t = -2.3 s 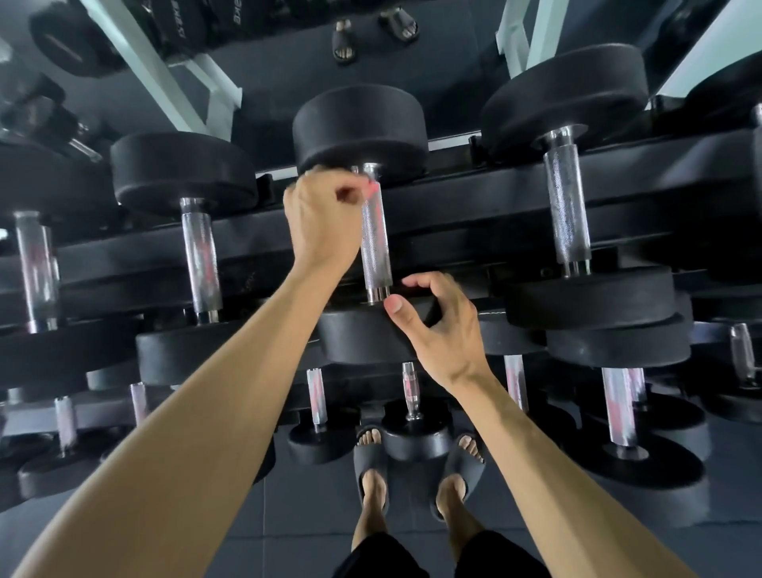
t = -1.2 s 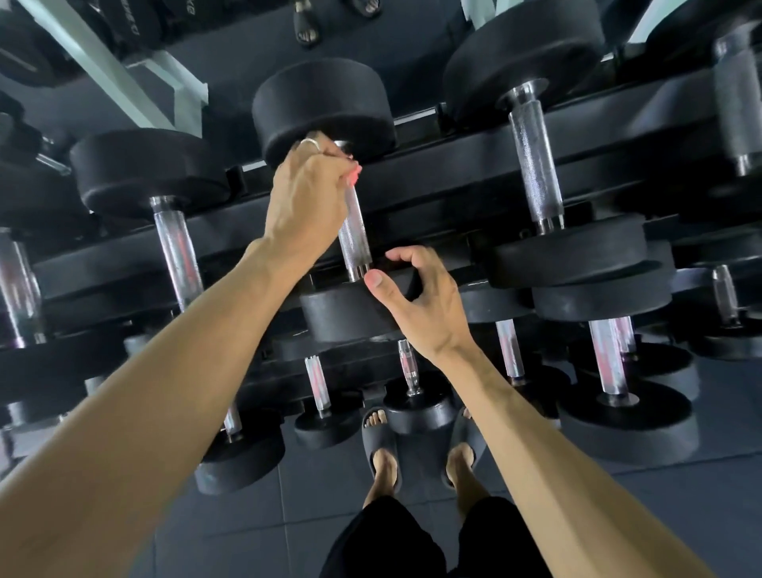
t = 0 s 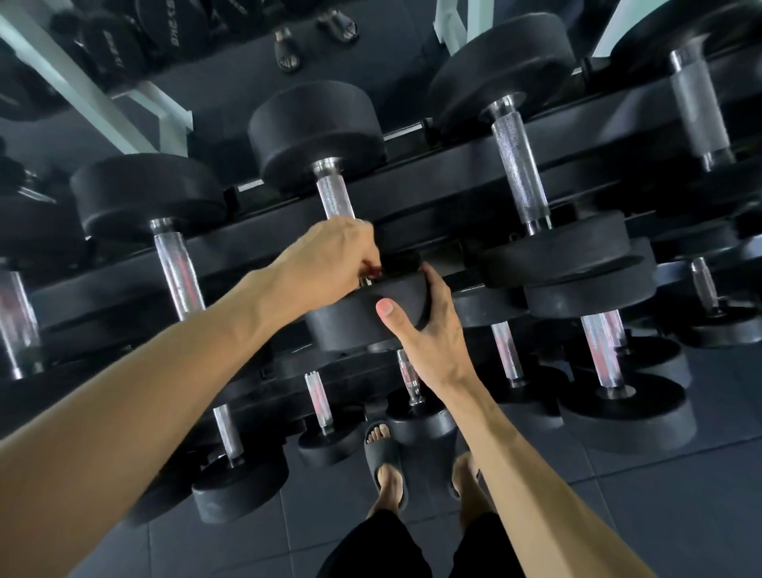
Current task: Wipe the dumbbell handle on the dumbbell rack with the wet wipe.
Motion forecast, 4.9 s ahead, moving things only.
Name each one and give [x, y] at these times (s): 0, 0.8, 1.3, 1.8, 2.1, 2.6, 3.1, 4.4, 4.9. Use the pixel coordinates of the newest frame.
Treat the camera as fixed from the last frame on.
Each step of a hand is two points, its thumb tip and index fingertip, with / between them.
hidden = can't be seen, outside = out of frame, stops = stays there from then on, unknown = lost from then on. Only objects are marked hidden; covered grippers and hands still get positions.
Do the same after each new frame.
pink-stained wet wipe: [367, 275] [353, 279] [301, 274] [205, 278] [197, 279] [179, 228] [181, 236] [190, 317] [170, 256]
left hand: [354, 264]/[374, 269] [338, 269]/[353, 282] [302, 272]/[306, 273] [194, 274]/[197, 273] [154, 318]/[155, 319] [155, 332]/[164, 352] [151, 336]/[163, 353] stops
right hand: [379, 304]/[421, 259] [371, 294]/[424, 261] [367, 286]/[397, 249] [202, 287]/[205, 281] [192, 278]/[197, 283] [177, 232]/[175, 230] [183, 243]/[178, 243] [198, 317]/[191, 321] [179, 257]/[162, 261]

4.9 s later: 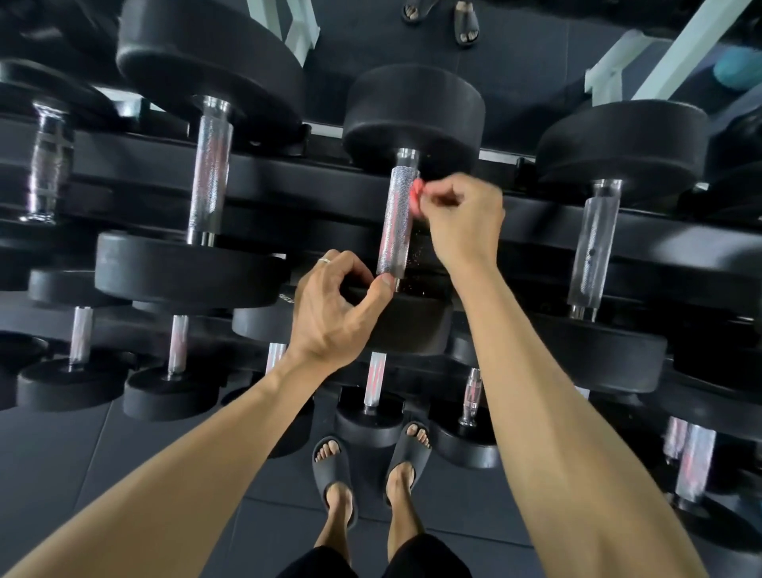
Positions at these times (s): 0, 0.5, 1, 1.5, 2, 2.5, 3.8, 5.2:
pink-stained wet wipe: [416, 195] [414, 193] [408, 269] [416, 226] [413, 236] [419, 186] [406, 264] [433, 247]
left hand: [386, 273]/[369, 293] [388, 274]/[370, 293] [386, 274]/[371, 292] [383, 273]/[368, 291] [383, 272]/[367, 290] [382, 273]/[367, 292] [382, 273]/[369, 289] [406, 272]/[392, 277]
right hand: [418, 199]/[411, 198] [419, 202]/[409, 208] [414, 274]/[412, 267] [416, 241]/[411, 226] [414, 249]/[406, 237] [439, 185]/[410, 178] [452, 190]/[393, 277] [449, 243]/[436, 231]

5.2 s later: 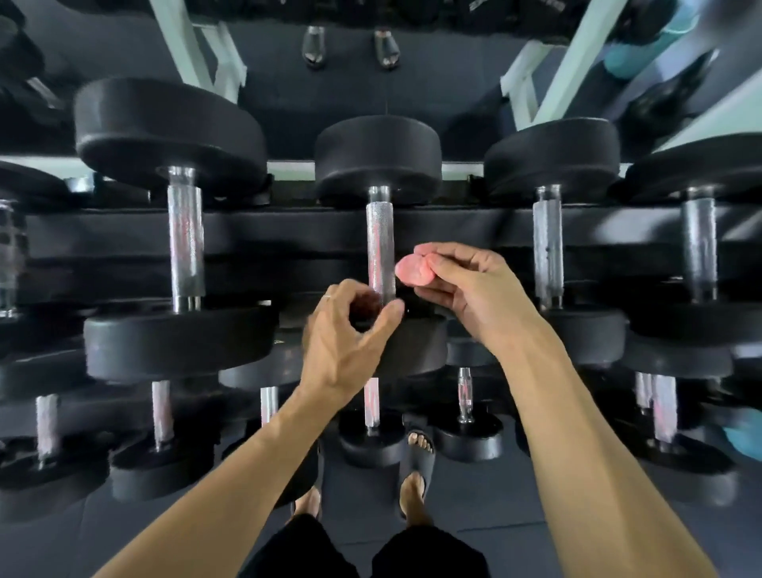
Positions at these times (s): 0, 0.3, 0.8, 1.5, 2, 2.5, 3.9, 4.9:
pink-stained wet wipe: [413, 269] [392, 276] [358, 202] [364, 216] [364, 253] [365, 228] [364, 280] [367, 260]
left hand: [397, 299]/[383, 305] [390, 273]/[391, 270] [366, 217]/[358, 206] [371, 225]/[370, 212] [370, 263]/[370, 251] [362, 250]/[367, 219] [365, 294]/[365, 275] [371, 268]/[366, 252]
right hand: [426, 263]/[414, 255] [405, 265]/[398, 255] [427, 294]/[421, 288] [414, 306]/[413, 286] [413, 306]/[413, 289] [416, 308]/[413, 294] stops

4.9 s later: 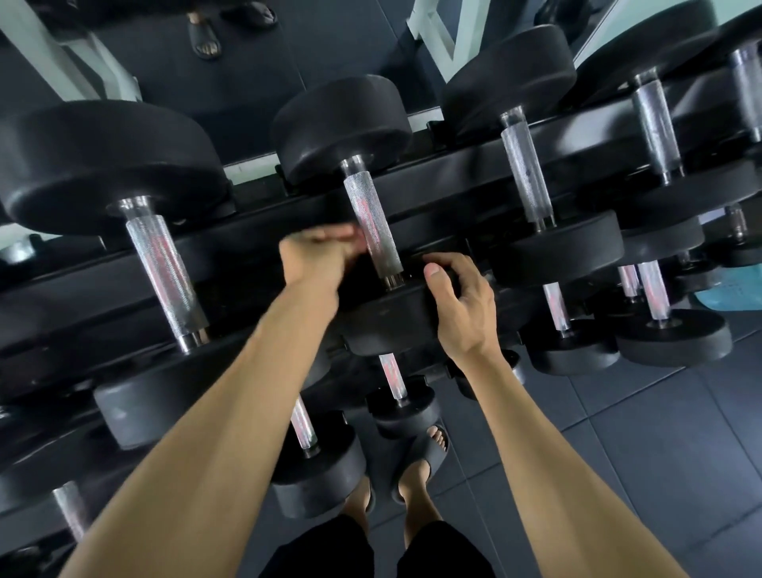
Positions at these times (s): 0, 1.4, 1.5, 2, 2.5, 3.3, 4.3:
pink-stained wet wipe: [360, 237] [358, 211] [366, 235] [366, 223] [369, 223] [381, 249] [366, 180]
left hand: [365, 245]/[357, 229] [365, 226]/[354, 210] [371, 247]/[362, 232] [369, 227]/[359, 215] [373, 224]/[362, 216] [390, 251]/[379, 244] [355, 189]/[372, 184]

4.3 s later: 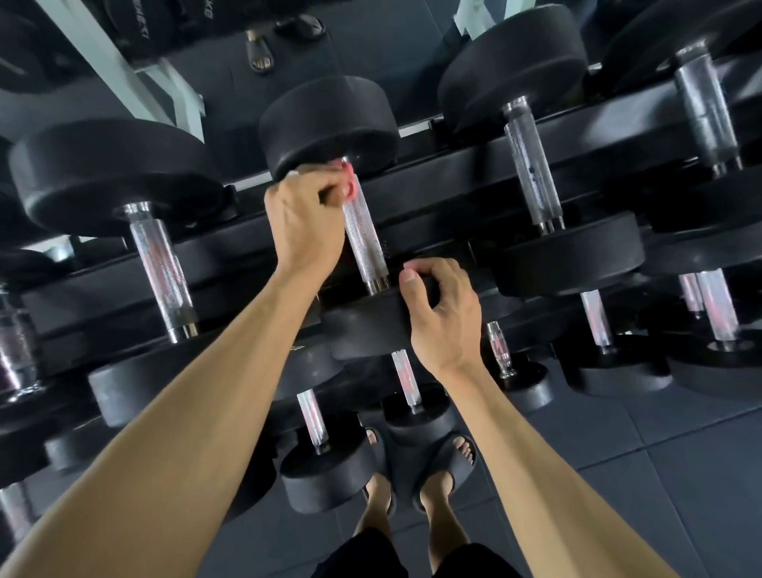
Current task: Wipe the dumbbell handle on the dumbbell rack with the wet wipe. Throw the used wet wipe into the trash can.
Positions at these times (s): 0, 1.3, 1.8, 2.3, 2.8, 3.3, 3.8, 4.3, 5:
pink-stained wet wipe: [348, 182] [375, 283] [378, 251] [399, 244] [730, 395] outside outside outside hidden
left hand: [336, 192]/[354, 186] [360, 276]/[369, 298] [373, 240]/[380, 253] [387, 249]/[401, 236] [723, 402]/[728, 390] outside outside outside outside
right hand: [411, 271]/[399, 270] [401, 274]/[422, 250] [401, 270]/[429, 254] [408, 279]/[431, 235] [734, 396]/[730, 396] outside outside outside outside

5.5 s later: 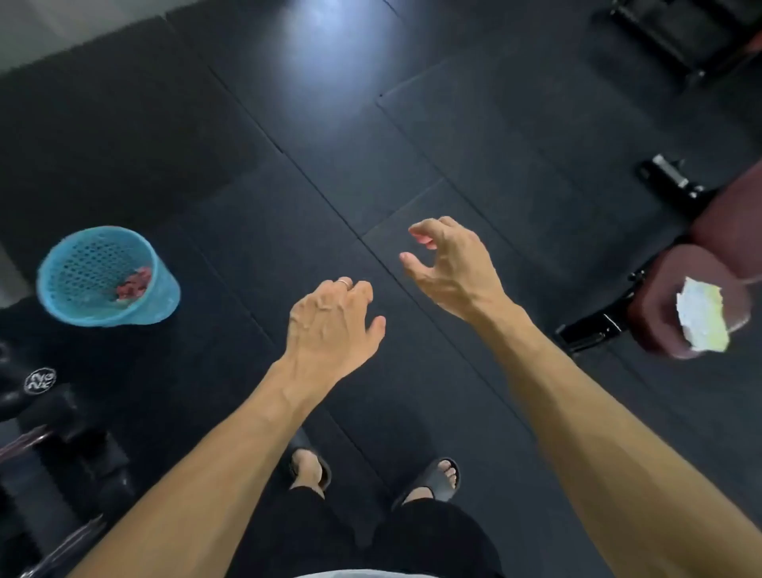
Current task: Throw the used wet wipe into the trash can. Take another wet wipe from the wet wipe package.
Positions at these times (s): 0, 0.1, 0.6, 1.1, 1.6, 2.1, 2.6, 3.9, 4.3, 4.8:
left hand: [387, 309]/[369, 291] [462, 326]/[443, 306] [729, 378]/[707, 357] [752, 340]/[737, 329] [697, 327]/[689, 302] [699, 329]/[685, 301] [682, 323]/[694, 300] [682, 327]/[681, 299] stops
right hand: [403, 253]/[411, 232] [483, 278]/[489, 258] [756, 342]/[755, 328] outside [707, 313]/[701, 308] [699, 315]/[699, 317] [702, 314]/[698, 313] [696, 304]/[693, 308] [700, 309]/[700, 311] [702, 301]/[702, 304]

